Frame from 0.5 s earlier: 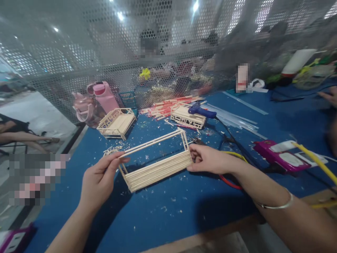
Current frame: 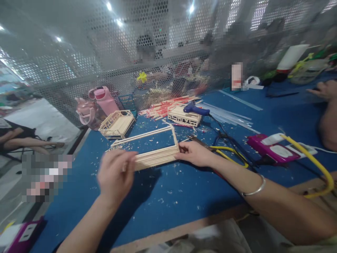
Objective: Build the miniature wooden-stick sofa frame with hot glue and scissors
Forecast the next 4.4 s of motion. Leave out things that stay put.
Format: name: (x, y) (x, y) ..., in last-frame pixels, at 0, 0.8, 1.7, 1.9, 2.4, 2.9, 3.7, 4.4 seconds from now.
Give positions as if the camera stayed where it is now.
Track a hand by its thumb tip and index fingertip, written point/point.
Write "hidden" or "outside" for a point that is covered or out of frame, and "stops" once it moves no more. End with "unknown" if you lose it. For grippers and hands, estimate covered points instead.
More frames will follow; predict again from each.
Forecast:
left hand: (135, 154)/(136, 150) (164, 152)/(164, 155) (165, 160)/(166, 160) (165, 161)/(166, 160) (166, 158)/(168, 158) (168, 157)/(167, 157) (162, 160)/(165, 157) (158, 161)/(166, 157)
right hand: (174, 156)/(176, 156) (173, 159)/(174, 158) (170, 164)/(177, 162) (171, 163)/(176, 161) (176, 159)/(177, 157) (179, 160)/(177, 157) (177, 161)/(177, 157) (179, 159)/(177, 157)

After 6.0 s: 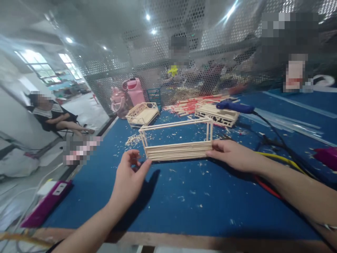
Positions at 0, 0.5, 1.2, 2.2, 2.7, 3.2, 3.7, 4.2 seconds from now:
wooden-stick sofa frame: (178, 143) (183, 140) (187, 137) (179, 139) (178, 137) (180, 140) (180, 143) (179, 153)
left hand: (152, 159)/(146, 157) (158, 149)/(160, 152) (160, 153)/(161, 156) (159, 148)/(158, 154) (160, 146)/(157, 150) (160, 148)/(157, 151) (158, 152)/(155, 159) (153, 152)/(146, 169)

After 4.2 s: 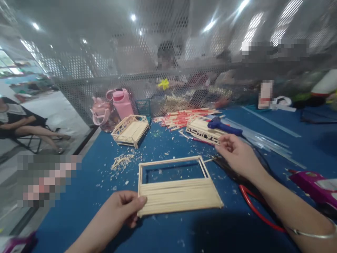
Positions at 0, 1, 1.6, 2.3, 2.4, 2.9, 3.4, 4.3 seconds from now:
wooden-stick sofa frame: (178, 188) (176, 193) (178, 191) (182, 174) (180, 177) (172, 173) (168, 168) (167, 168)
left hand: (150, 197)/(140, 216) (132, 181)/(134, 180) (146, 193)/(139, 205) (147, 198)/(145, 199) (147, 199)/(146, 200) (147, 206)/(139, 195) (189, 187)/(189, 180) (180, 185)/(179, 182)
right hand: (215, 148)/(218, 144) outside (212, 186)/(227, 194) (203, 188)/(208, 183) (203, 188)/(207, 184) (203, 189)/(207, 189) (203, 187)/(207, 187) (203, 186)/(206, 185)

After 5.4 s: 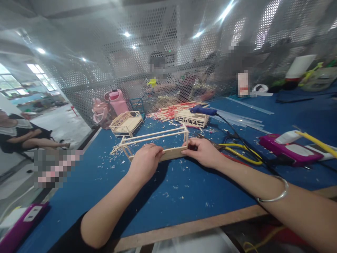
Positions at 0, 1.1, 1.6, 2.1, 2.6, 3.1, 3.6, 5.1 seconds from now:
wooden-stick sofa frame: (156, 145) (155, 147) (154, 147) (156, 145) (157, 148) (161, 150) (161, 149) (156, 153)
left hand: (162, 150)/(163, 154) (181, 148)/(181, 151) (180, 148)/(182, 151) (184, 150)/(183, 142) (119, 157)/(120, 156) (135, 164)/(138, 168) (133, 162)/(133, 158) (138, 169)/(133, 164)
right hand: (182, 152)/(182, 151) (184, 152)/(181, 152) (184, 151)/(183, 153) (183, 151)/(184, 152) (183, 151)/(185, 153) (180, 149)/(185, 151) (181, 150)/(186, 152) (198, 125)/(200, 133)

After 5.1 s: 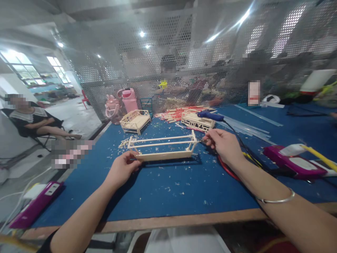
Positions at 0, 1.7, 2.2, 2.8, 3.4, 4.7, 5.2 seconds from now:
wooden chopstick: hidden hidden hidden hidden (166, 181) (164, 184) (185, 149)
wooden chopstick: hidden hidden hidden hidden (166, 181) (164, 185) (184, 147)
left hand: (146, 161)/(141, 157) (129, 148)/(126, 153) (160, 118)/(159, 117) (165, 119)/(163, 116) (140, 186)/(144, 191) (115, 149)/(113, 172) unknown
right hand: (205, 128)/(206, 136) (210, 129)/(209, 138) (202, 137)/(201, 128) (201, 136)/(198, 130) (187, 169)/(181, 180) (178, 199)/(179, 212) (195, 140)/(193, 148)

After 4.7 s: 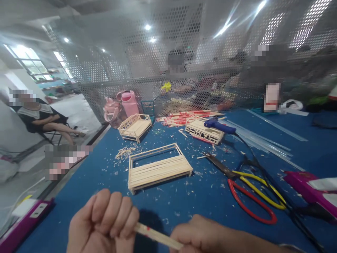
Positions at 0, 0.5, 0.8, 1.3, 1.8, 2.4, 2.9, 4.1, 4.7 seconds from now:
wooden chopstick: (161, 237) (190, 175) (191, 147) (184, 151) (181, 146) (173, 163) (176, 159) (203, 154) (200, 146)
wooden chopstick: (161, 240) (189, 177) (189, 148) (188, 160) stops
right hand: outside (202, 168)/(199, 173) (202, 156)/(203, 154) (198, 160)/(192, 153) (198, 151)/(198, 156) (193, 166)/(198, 169) (193, 168)/(195, 170) (196, 163)/(198, 161) (201, 161)/(200, 156)

